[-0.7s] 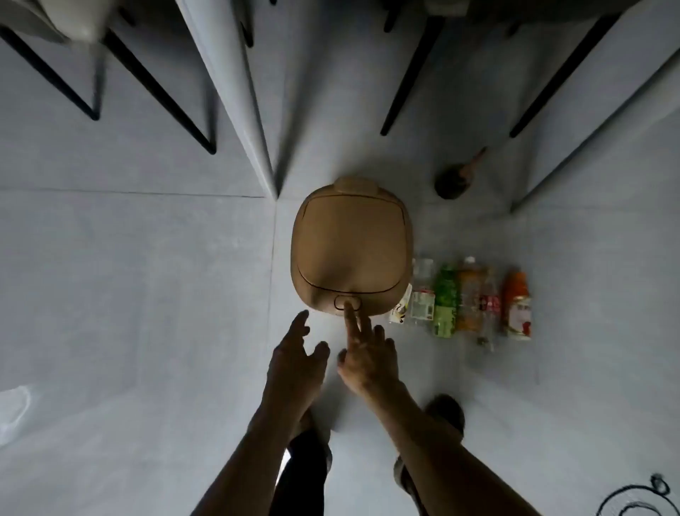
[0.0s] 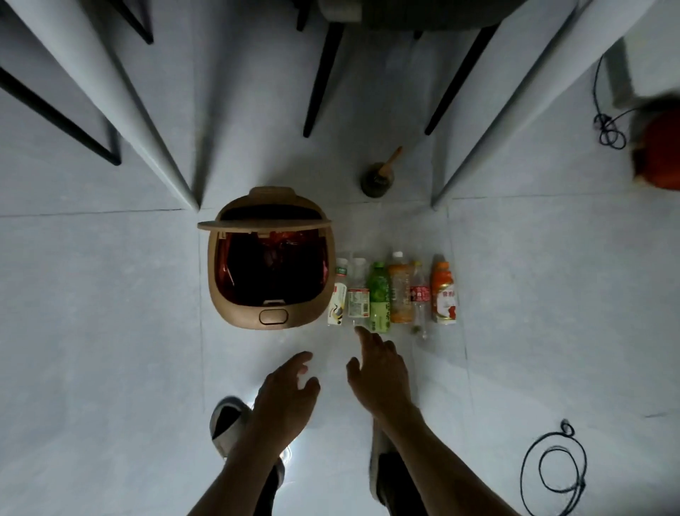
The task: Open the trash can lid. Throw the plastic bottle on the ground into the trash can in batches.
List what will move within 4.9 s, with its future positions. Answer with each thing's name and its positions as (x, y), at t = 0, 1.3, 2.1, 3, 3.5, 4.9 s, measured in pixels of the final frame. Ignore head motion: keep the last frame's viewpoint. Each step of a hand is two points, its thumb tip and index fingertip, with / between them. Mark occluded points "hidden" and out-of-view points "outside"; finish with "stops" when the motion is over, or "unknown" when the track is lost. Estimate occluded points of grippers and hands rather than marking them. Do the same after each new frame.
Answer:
small clear bottle with white cap and green-white label: (338, 296) (340, 322) (262, 292) hidden hidden hidden
clear bottle with pale red-edged label: (359, 295) (400, 291) (304, 272) (321, 270) (321, 270) hidden
green plastic bottle: (379, 298) (379, 298) (379, 298) (379, 291) (376, 281) (261, 258)
orange-labelled bottle with white cap: (401, 289) (401, 289) (401, 289) (405, 294) (394, 290) (309, 259)
left hand: (322, 371)/(317, 346) (368, 320)/(337, 304) (285, 300)/(256, 275) (395, 309)/(376, 292) (394, 313)/(380, 289) (384, 288)/(379, 262)
right hand: (355, 353)/(362, 320) (400, 262)/(410, 259) (305, 288)/(316, 259) (406, 295)/(409, 292) (390, 300)/(391, 289) (384, 273)/(386, 248)

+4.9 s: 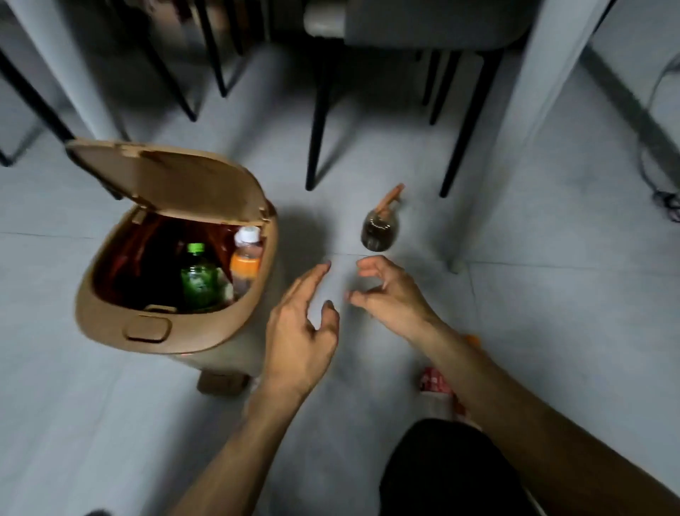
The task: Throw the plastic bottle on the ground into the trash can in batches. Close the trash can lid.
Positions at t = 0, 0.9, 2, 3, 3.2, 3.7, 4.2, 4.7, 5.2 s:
brown trash can lid: (170, 183) (170, 183) (170, 183) (170, 183) (170, 183) (170, 183) (170, 183) (170, 183) (181, 244)
clear cola bottle with red label and yellow cap: (435, 385) (336, 305) (137, 253) (128, 249) (72, 225) (142, 268) (169, 271) (88, 273) hidden
orange juice bottle with orange cap: (469, 345) (384, 287) (119, 298) (131, 296) (131, 296) (131, 296) (131, 296) (131, 296) hidden
left hand: (331, 307)/(327, 264) (360, 339)/(329, 287) (144, 269)/(153, 261) (115, 217)/(133, 229) (95, 220)/(88, 204) (140, 253)/(116, 220) (127, 285)/(133, 275) (52, 268)/(55, 248) outside
right hand: (344, 295)/(355, 267) (350, 333)/(356, 294) (174, 297)/(173, 229) (159, 281)/(169, 232) (152, 284)/(141, 223) (164, 273)/(154, 210) (163, 276)/(181, 244) (129, 211)/(133, 154) (154, 326)/(184, 295)

